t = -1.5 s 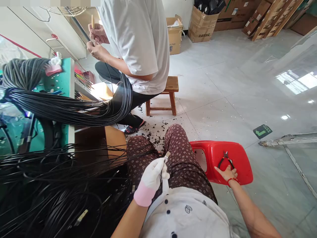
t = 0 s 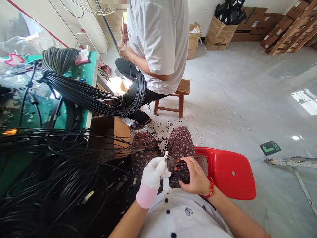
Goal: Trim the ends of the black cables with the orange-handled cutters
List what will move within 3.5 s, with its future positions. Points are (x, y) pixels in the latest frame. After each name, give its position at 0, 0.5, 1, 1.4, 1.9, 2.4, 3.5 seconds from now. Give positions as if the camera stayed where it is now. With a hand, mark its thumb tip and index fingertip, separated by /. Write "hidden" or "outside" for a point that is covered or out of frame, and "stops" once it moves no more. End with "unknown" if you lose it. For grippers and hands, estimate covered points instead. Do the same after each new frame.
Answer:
orange-and-black-handled cutters: (178, 165) (178, 166) (180, 166) (180, 167) (181, 168) (181, 168) (184, 149)
black cable with silver USB plug: (165, 159) (165, 160) (166, 160) (166, 160) (166, 161) (166, 162) (173, 170)
left hand: (167, 160)/(167, 165) (165, 161)/(163, 172) (166, 162)/(166, 160) (165, 164)/(166, 161) (166, 164)/(167, 161) (165, 164)/(169, 165) (175, 171)/(178, 170)
right hand: (182, 179)/(181, 160) (184, 177)/(179, 161) (186, 177)/(183, 159) (187, 174)/(182, 161) (187, 177)/(184, 161) (188, 176)/(183, 160) (178, 163)/(178, 158)

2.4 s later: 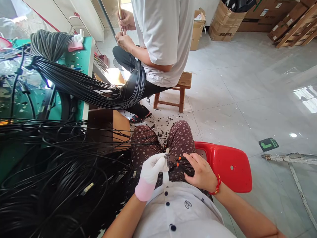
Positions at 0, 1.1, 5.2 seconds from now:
orange-and-black-handled cutters: (182, 163) (185, 144) hidden
black cable with silver USB plug: (166, 157) (172, 164) outside
left hand: (165, 158)/(168, 159) (174, 165)/(177, 164) outside
right hand: (187, 170)/(183, 155) (177, 157)/(178, 153) unknown

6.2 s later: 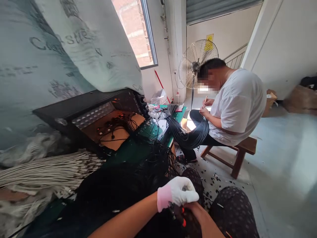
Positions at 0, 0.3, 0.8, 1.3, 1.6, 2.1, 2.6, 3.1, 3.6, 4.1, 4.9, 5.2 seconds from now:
orange-and-black-handled cutters: (183, 217) (202, 211) (198, 206) (198, 208) (198, 209) (199, 213) (200, 211) (199, 211) (198, 214) (203, 211) (202, 215) (203, 221)
black cable with silver USB plug: (175, 169) (183, 180) (186, 184) (187, 187) (187, 189) (189, 189) (188, 188) (187, 190) (187, 191) (189, 189) (188, 191) (191, 191)
left hand: (197, 197)/(193, 198) (186, 174)/(186, 179) (187, 177)/(185, 182) (188, 180)/(186, 184) (188, 182)/(186, 185) (190, 183)/(187, 186) (188, 183)/(186, 183) (187, 185)/(186, 186) (187, 185)/(186, 186) (188, 182)/(187, 184) (188, 187)/(188, 188) (190, 188)/(190, 190)
right hand: outside/(178, 207) (199, 228)/(196, 199) (196, 226)/(199, 199) (198, 224)/(197, 202) (200, 225)/(196, 202) (201, 227)/(201, 220) (201, 226)/(200, 206) (200, 225)/(199, 210) (200, 228)/(201, 220) (203, 225)/(203, 210) (204, 229)/(203, 220) outside/(199, 233)

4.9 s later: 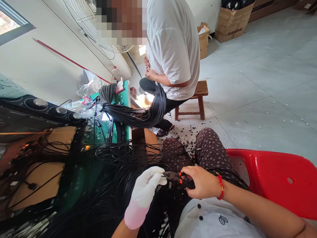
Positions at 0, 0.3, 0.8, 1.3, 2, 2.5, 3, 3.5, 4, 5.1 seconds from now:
orange-and-black-handled cutters: (184, 179) (185, 185) (184, 180) (186, 183) (186, 179) (182, 181) (181, 182) (181, 183) (184, 178) (188, 183)
black cable with silver USB plug: (163, 175) (163, 176) (164, 176) (165, 173) (164, 173) (162, 172) (160, 173) (161, 172) (163, 170) (166, 169)
left hand: (160, 173)/(162, 171) (161, 175)/(163, 174) (163, 170)/(168, 181) (164, 172)/(169, 185) (163, 171)/(165, 172) (160, 170)/(161, 169) (157, 175)/(156, 169) (157, 176)/(157, 169) (160, 170)/(161, 168) (169, 178)/(169, 170)
right hand: (188, 189)/(185, 183) (192, 202)/(186, 197) (189, 188)/(185, 182) (192, 200)/(186, 193) (191, 194)/(189, 185) (184, 195)/(183, 179) (181, 193)/(184, 183) (182, 192)/(185, 187) (186, 188)/(186, 175) (189, 199)/(192, 194)

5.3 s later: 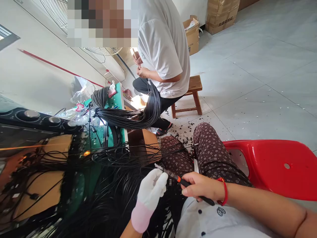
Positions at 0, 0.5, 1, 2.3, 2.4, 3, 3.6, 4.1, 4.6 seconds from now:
orange-and-black-handled cutters: (182, 182) (198, 196) (219, 169) (182, 166) (182, 166) (185, 164) (183, 167) stops
black cable with silver USB plug: (161, 170) (170, 185) (148, 182) (159, 167) (159, 166) (160, 165) (159, 166) (161, 166) (162, 166)
left hand: (167, 174)/(164, 184) (166, 186)/(163, 203) (147, 184)/(147, 200) (161, 169)/(162, 181) (161, 170)/(162, 181) (162, 168)/(166, 172) (162, 169)/(168, 167) (163, 169)/(170, 166) (165, 170)/(169, 168)
right hand: (184, 195)/(188, 191) (214, 204)/(205, 215) (229, 174)/(224, 178) (185, 173)/(183, 165) (186, 173)/(184, 167) (186, 171)/(186, 169) (187, 173)/(185, 167) (186, 172)/(182, 165) (187, 176)/(182, 167)

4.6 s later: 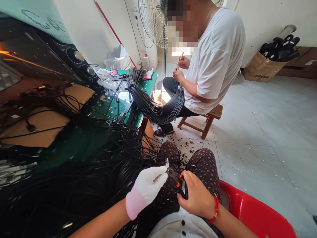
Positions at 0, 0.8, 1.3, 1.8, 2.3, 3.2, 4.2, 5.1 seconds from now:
left hand: (169, 175)/(172, 174) (168, 177)/(172, 178) (170, 176)/(172, 182) (170, 173)/(166, 182) (168, 172)/(168, 181) (170, 175)/(171, 181) (171, 174)/(172, 175) (170, 173)/(172, 173)
right hand: (181, 193)/(180, 181) (185, 196)/(183, 185) (186, 190)/(189, 187) (182, 193)/(184, 192) (184, 191)/(185, 186) (185, 185)/(187, 182) (183, 185)/(185, 181) (183, 190)/(185, 190)

